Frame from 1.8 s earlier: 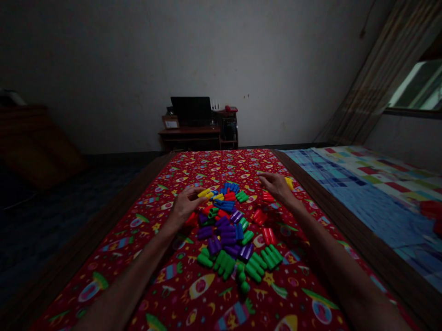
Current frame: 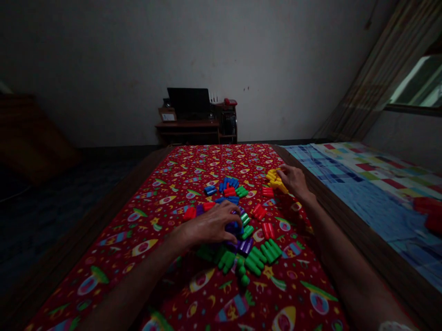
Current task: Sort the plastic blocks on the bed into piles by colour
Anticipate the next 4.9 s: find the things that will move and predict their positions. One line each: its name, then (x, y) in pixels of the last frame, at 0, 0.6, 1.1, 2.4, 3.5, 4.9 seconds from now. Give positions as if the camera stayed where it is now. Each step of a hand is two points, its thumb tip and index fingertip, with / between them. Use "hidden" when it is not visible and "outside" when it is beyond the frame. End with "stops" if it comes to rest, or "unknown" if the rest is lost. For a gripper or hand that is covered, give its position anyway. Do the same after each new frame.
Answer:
left hand: (235, 238)/(239, 230) (213, 212)/(216, 209) (212, 199)/(213, 198) (188, 192)/(193, 192) (189, 192)/(193, 193) (192, 188)/(201, 188)
right hand: (279, 171)/(278, 171) (222, 239)/(217, 242) (231, 210)/(228, 205) (268, 178)/(268, 176) (289, 166)/(284, 168) (215, 196)/(207, 201)

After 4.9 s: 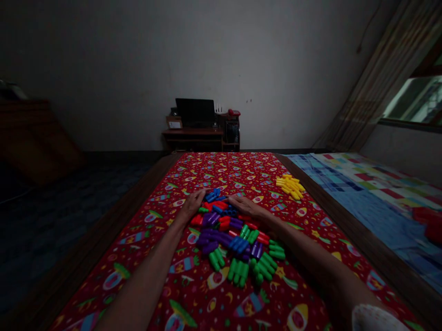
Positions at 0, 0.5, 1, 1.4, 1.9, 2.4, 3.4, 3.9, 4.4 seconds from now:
red plastic block: hidden (219, 214) (267, 189) stops
red plastic block: hidden hidden (218, 210) (216, 209) (222, 199) (238, 195) hidden hidden hidden
red plastic block: hidden hidden hidden hidden hidden hidden (193, 221) (199, 214) (240, 186)
left hand: (205, 192)/(211, 192) (212, 196)/(215, 200) (216, 207)/(218, 208) (215, 213)/(218, 206) (223, 196)/(220, 193) (222, 197)/(222, 194) (197, 205)/(195, 203) (203, 208)/(203, 202) (230, 199)/(227, 200)
right hand: (228, 199)/(219, 204) (218, 220)/(222, 219) (266, 187)/(265, 185) (247, 195)/(244, 199) (235, 209)/(230, 202) (240, 193)/(240, 200) (260, 185)/(259, 189) (257, 182)/(252, 185) (240, 193)/(242, 196)

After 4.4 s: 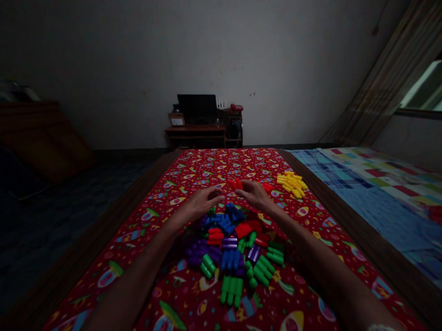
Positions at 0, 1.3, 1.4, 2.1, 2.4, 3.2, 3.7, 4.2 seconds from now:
red plastic block: (216, 234) (229, 196) (240, 188) hidden hidden hidden hidden hidden
red plastic block: hidden (244, 228) (244, 228) (228, 202) (259, 182) hidden hidden hidden
red plastic block: hidden hidden hidden (255, 223) (255, 223) (255, 223) (256, 206) (268, 190)
red plastic block: hidden hidden hidden hidden hidden (230, 243) (233, 243) (233, 215)
left hand: (225, 199)/(223, 199) (229, 202)/(228, 192) (230, 202)/(230, 192) (236, 204)/(231, 194) (234, 220)/(232, 218) (213, 223)/(220, 218) (228, 244)/(229, 237) (230, 214)/(230, 212)
right hand: (236, 192)/(238, 195) (232, 195)/(229, 197) (241, 187)/(241, 190) (232, 201)/(230, 204) (259, 179)/(256, 182) (256, 211)/(255, 212) (257, 203)/(254, 204) (269, 188)/(266, 190)

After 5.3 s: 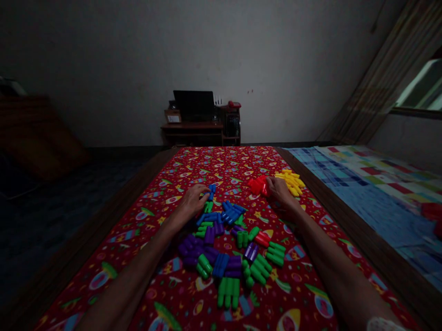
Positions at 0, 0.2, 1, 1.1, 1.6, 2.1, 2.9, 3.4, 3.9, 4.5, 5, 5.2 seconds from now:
red plastic block: (262, 239) (262, 239) (232, 199) (240, 190) hidden hidden hidden hidden hidden hidden hidden hidden
blue plastic block: hidden hidden hidden hidden hidden hidden hidden hidden (244, 209) (308, 204) (320, 211) hidden
blue plastic block: hidden hidden hidden hidden hidden hidden hidden hidden hidden (222, 200) (248, 204) (281, 194)
left hand: (209, 193)/(211, 193) (241, 215)/(247, 213) (234, 202)/(231, 198) (232, 201)/(231, 193) (203, 189)/(206, 189) (201, 189)/(205, 187) (203, 242)/(206, 215) (218, 249)/(220, 224) (212, 206)/(215, 200) (225, 204)/(226, 192) (248, 213)/(251, 191) (231, 205)/(233, 196)
right hand: (267, 179)/(265, 188) (267, 175)/(265, 184) (233, 202)/(236, 208) (239, 190)/(241, 195) (265, 177)/(262, 181) (264, 176)/(260, 181) (267, 294)/(259, 242) (238, 233)/(234, 216) (243, 207)/(238, 200) (310, 198)/(307, 195) (252, 206)/(245, 200) (285, 196)/(280, 193)

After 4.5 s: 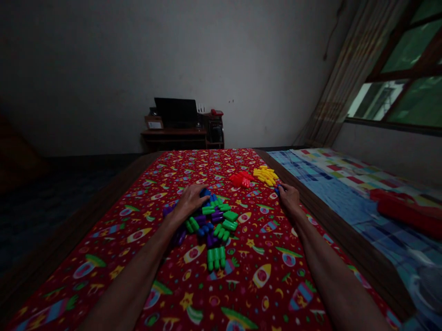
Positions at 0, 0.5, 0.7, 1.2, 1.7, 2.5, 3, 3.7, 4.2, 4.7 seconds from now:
blue plastic block: (206, 193) (228, 192) (257, 183) hidden hidden hidden hidden hidden hidden hidden
blue plastic block: hidden hidden hidden (202, 198) (225, 202) (268, 198) (268, 198) hidden hidden hidden
blue plastic block: hidden hidden hidden hidden hidden hidden (215, 199) (259, 189) hidden hidden
blue plastic block: hidden hidden hidden hidden hidden hidden hidden hidden (232, 201) (226, 193)
green plastic block: hidden hidden hidden hidden hidden hidden hidden (265, 192) (240, 201) (254, 214)
left hand: (208, 196)/(209, 187) (229, 199)/(231, 181) (215, 196)/(216, 189) (206, 201)/(208, 191) (225, 193)/(223, 182) (222, 204)/(220, 191) (217, 202)/(218, 193) (203, 208)/(207, 205) (229, 202)/(228, 200) (226, 197)/(223, 197)
right hand: (281, 186)/(279, 184) (232, 194)/(227, 190) (259, 184)/(256, 183) (272, 181)/(271, 182) (228, 202)/(222, 195) (230, 200)/(227, 198) (269, 189)/(271, 190) (261, 190)/(266, 194) (238, 203)/(243, 207) (227, 199)/(228, 203)

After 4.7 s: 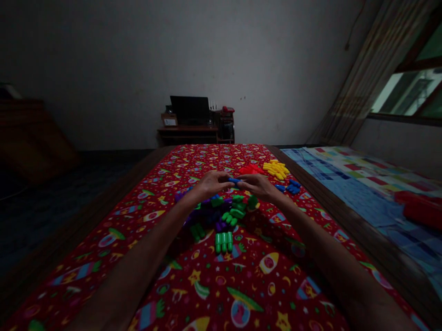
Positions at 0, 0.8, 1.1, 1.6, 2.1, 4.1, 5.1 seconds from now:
blue plastic block: hidden (218, 195) (229, 178) (271, 172) hidden hidden hidden
blue plastic block: hidden hidden hidden (193, 195) (210, 184) hidden hidden
left hand: (234, 184)/(232, 186) (219, 197)/(215, 194) (230, 183)/(226, 179) (197, 190)/(199, 186) (211, 181)/(209, 181) (215, 205)/(223, 197) (238, 218)/(241, 202)
right hand: (236, 185)/(236, 191) (280, 171)/(280, 177) (238, 184)/(236, 188) (272, 175)/(276, 180) (263, 174)/(266, 181) (278, 175)/(281, 178) (270, 179)/(268, 174)

